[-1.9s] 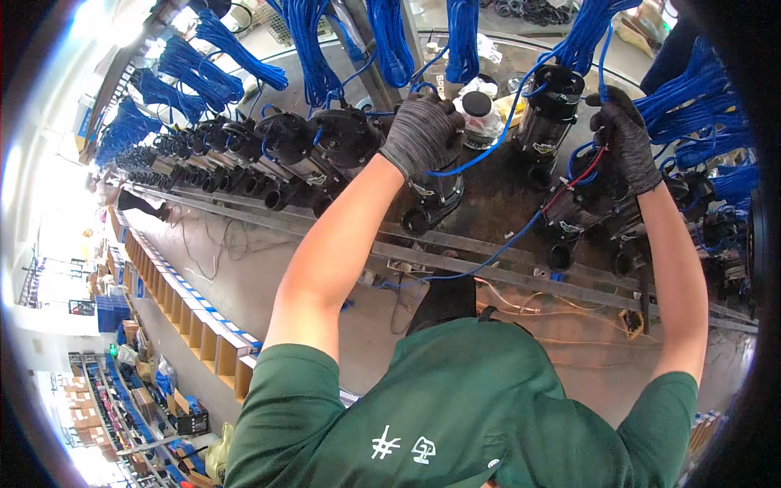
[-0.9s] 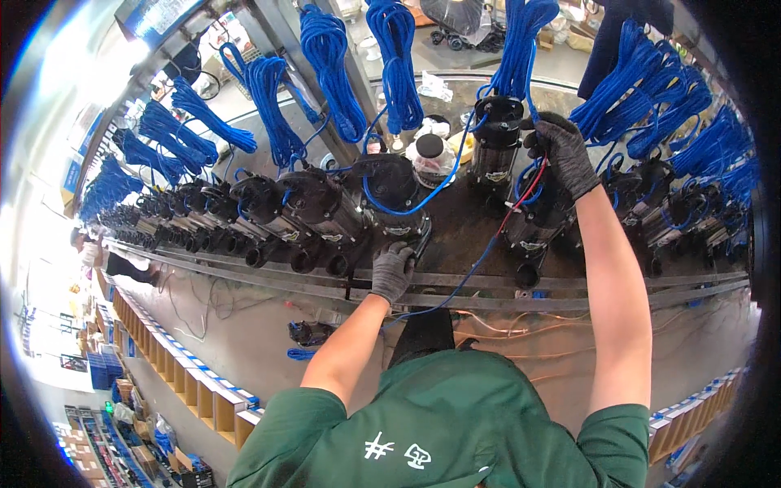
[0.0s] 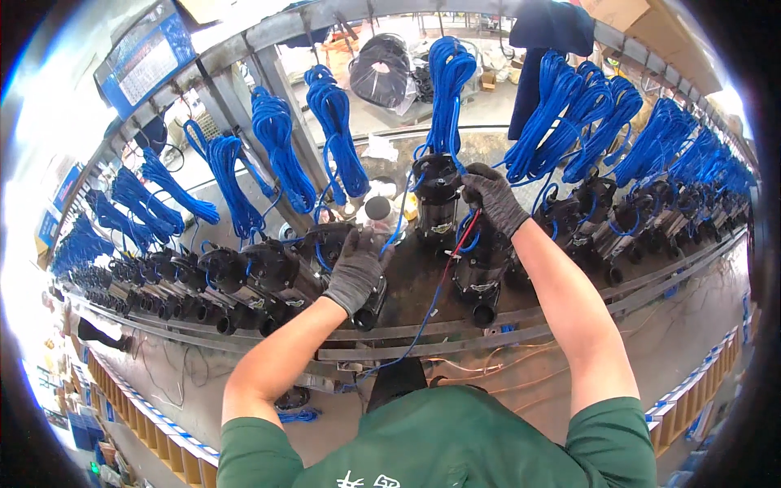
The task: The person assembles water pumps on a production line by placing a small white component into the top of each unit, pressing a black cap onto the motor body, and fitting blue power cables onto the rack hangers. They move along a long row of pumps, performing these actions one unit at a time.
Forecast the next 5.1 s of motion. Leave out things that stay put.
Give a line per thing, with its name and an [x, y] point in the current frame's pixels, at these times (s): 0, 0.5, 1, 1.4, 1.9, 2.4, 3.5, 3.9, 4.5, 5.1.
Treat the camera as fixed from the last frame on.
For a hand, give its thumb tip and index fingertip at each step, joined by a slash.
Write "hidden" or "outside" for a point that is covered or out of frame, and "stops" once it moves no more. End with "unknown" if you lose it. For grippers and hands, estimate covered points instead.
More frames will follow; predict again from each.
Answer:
black and steel water pump: [482, 259] [482, 259] [482, 259] [482, 259] [482, 259] [482, 259] [482, 259] [485, 260] [511, 220] [518, 212]
red and blue wire test lead: [441, 287] [453, 283] [513, 284] [511, 279] [508, 275] [508, 270] [511, 275] [510, 284] [512, 269] [518, 271]
coiled blue power cable with plug: [541, 116] [541, 116] [541, 116] [543, 117] [546, 117] [544, 116] [542, 132] [538, 139] [541, 135] [547, 134]
left hand: [378, 265]/[390, 248] [335, 204]/[333, 199] [340, 206]/[331, 209] [338, 208]/[331, 208] [337, 206]/[331, 209] [336, 204]/[331, 207] [406, 263]/[414, 249] [487, 306]/[468, 286] [510, 273]/[477, 241] [461, 261]/[457, 251]
right hand: [467, 178]/[464, 180] [456, 179]/[455, 181] [579, 176]/[577, 176] [562, 174]/[558, 177] [557, 163]/[542, 170] [561, 161]/[546, 175] [545, 185]/[547, 180] [552, 194]/[560, 189] [565, 186]/[573, 181] [567, 188]/[575, 182]

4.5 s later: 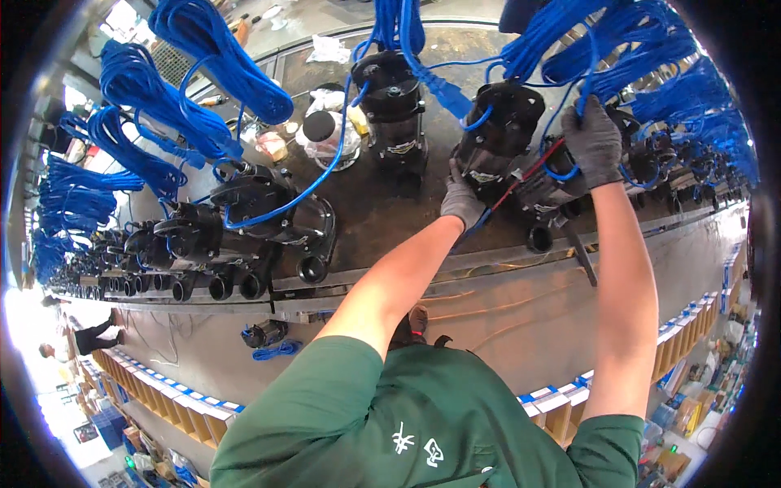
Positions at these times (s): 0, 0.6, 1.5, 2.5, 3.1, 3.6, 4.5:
black and steel water pump: [393, 112] [399, 111] [399, 177] [397, 175] [370, 154] [362, 157] [418, 181]
coiled blue power cable with plug: [543, 37] [553, 37] [554, 31] [535, 67] [534, 74] [523, 68] [533, 68]
left hand: [490, 203]/[448, 160] [428, 186]/[423, 173] [426, 252]/[425, 241] [404, 86]/[399, 86] [360, 60]/[364, 64] [352, 61]/[351, 66] [425, 110]/[421, 105]

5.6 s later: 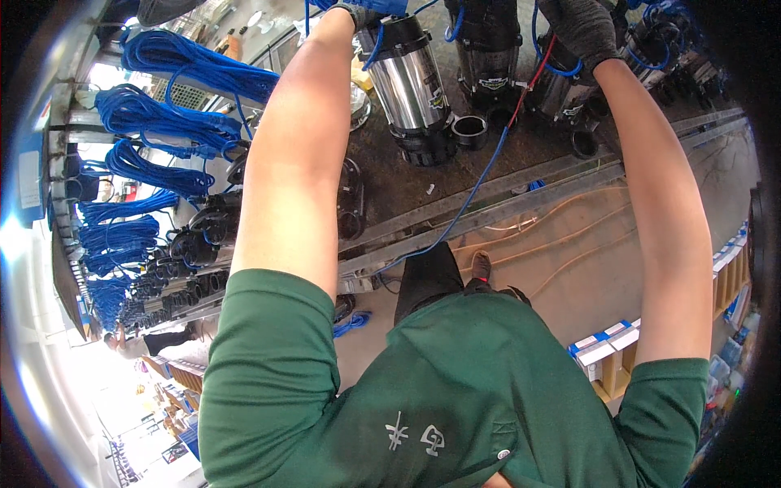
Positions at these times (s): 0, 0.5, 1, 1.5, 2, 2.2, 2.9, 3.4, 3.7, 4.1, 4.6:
black and steel water pump: [412, 91] [389, 96] [368, 149] [360, 141] [366, 148] [358, 154] [360, 129] stops
red and blue wire test lead: [506, 131] [505, 125] [511, 128] [507, 130] [508, 134] [509, 127] [510, 129] [495, 126] [498, 159] [481, 163] [532, 157]
left hand: [396, 9]/[398, 4] [380, 27]/[390, 20] [372, 83]/[351, 88] [365, 74]/[350, 70] [365, 80]/[351, 72] [382, 111]/[377, 95] [446, 189]/[450, 178] [451, 173]/[454, 168] stops
right hand: outside outside [544, 0]/outside outside [541, 7]/outside [536, 7]/[551, 1] [545, 10]/[560, 4] [539, 1]/outside [568, 6]/[544, 15] [560, 1]/[541, 8] [543, 17]/[540, 28]

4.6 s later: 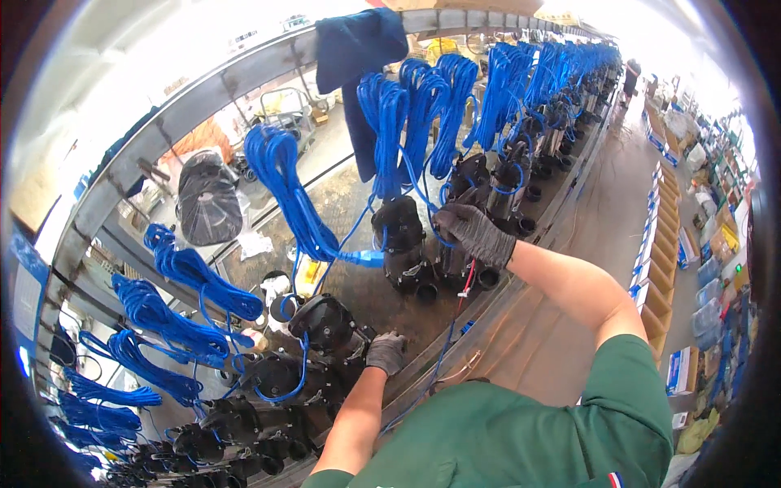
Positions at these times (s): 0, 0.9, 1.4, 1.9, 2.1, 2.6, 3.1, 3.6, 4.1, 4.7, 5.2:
black and steel water pump: [403, 244] [403, 244] [403, 244] [403, 244] [403, 244] [394, 240] [380, 248] [362, 258] [371, 283] [388, 273] [392, 287]
red and blue wire test lead: [458, 311] [443, 243] [478, 255] [487, 216] [484, 230] [485, 230] [482, 232] [479, 235] [472, 240] [469, 251] [470, 248]
coiled blue power cable with plug: [421, 116] [386, 121] [414, 111] [408, 114] [407, 118] [395, 118] [390, 118] [384, 118] [368, 129] [371, 130] [376, 124]
left hand: [401, 351]/[401, 342] [453, 385]/[449, 384] [454, 448]/[450, 451] [475, 380]/[467, 378] [456, 363]/[450, 363] [415, 300]/[405, 290] [414, 295]/[403, 292] [391, 305]/[388, 300] [404, 324]/[400, 322] [422, 315]/[417, 314] [423, 329]/[410, 321]
right hand: [436, 217]/[435, 223] [411, 134]/[399, 126] [458, 160]/[447, 167] [448, 122]/[436, 131] [443, 132]/[435, 139] [427, 146]/[420, 140] [426, 150]/[422, 149] [425, 147]/[423, 151] [415, 162]/[416, 160] [415, 161]/[416, 160] [422, 154]/[420, 150]

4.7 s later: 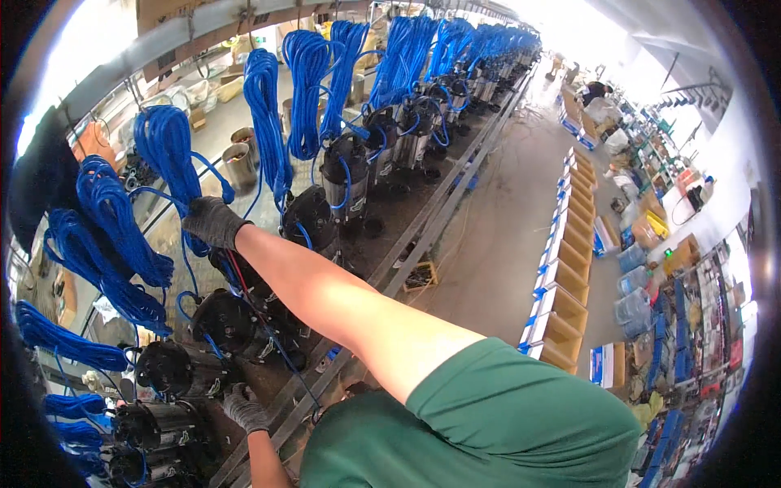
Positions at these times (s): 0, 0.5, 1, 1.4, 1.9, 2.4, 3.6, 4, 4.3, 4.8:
black and steel water pump: [181, 372] [183, 391] [179, 390] [177, 389] [157, 420] [165, 382] [168, 384] [170, 425] [171, 412] [191, 378]
red and blue wire test lead: [269, 329] [271, 325] [275, 313] [279, 314] [276, 315] [276, 315] [271, 317] [271, 317] [279, 307] [276, 305]
coiled blue power cable with plug: [122, 220] [132, 203] [158, 201] [163, 220] [165, 244] [161, 256] [163, 259] [159, 261] [152, 254] [148, 203]
left hand: [246, 390]/[242, 387] [248, 407]/[235, 398] [249, 407]/[241, 403] [262, 405]/[257, 389] [173, 367]/[159, 353] [126, 332]/[126, 333] [133, 341]/[133, 338] [181, 405]/[164, 387] [141, 364]/[141, 354] [164, 310]/[161, 302]
right hand: [190, 229]/[192, 226] [195, 219]/[198, 210] [205, 208]/[205, 208] [215, 209]/[206, 205] [205, 205]/[201, 201] [212, 204]/[199, 204] [214, 213]/[200, 212] [212, 213]/[197, 214] [209, 201]/[202, 199] [201, 196]/[205, 200]

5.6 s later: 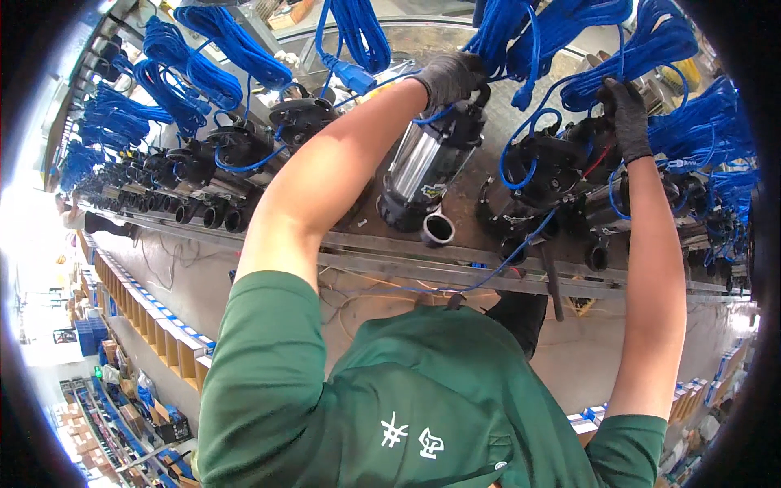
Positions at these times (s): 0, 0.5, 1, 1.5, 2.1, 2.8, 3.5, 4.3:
black and steel water pump: [430, 161] [390, 188] [377, 183] [399, 176] [392, 148] [398, 145] stops
red and blue wire test lead: [555, 211] [559, 210] [566, 205] [561, 209] [555, 210] [554, 209] [565, 250] [587, 233]
coiled blue power cable with plug: [561, 30] [570, 21] [576, 22] [569, 20] [571, 20] [556, 19] [570, 9] [575, 11]
left hand: [485, 85]/[485, 83] [436, 140]/[423, 127] [411, 147]/[405, 134] [433, 110]/[422, 107] [418, 224]/[424, 210] [485, 194]/[494, 175] [580, 171]/[574, 158] [566, 161]/[554, 151]
right hand: [608, 88]/[602, 85] [611, 81]/[604, 87] [625, 88]/[614, 80] [619, 85]/[609, 83] [616, 83]/[605, 85] [603, 74]/[596, 81] [616, 146]/[606, 136] [678, 139]/[671, 130]

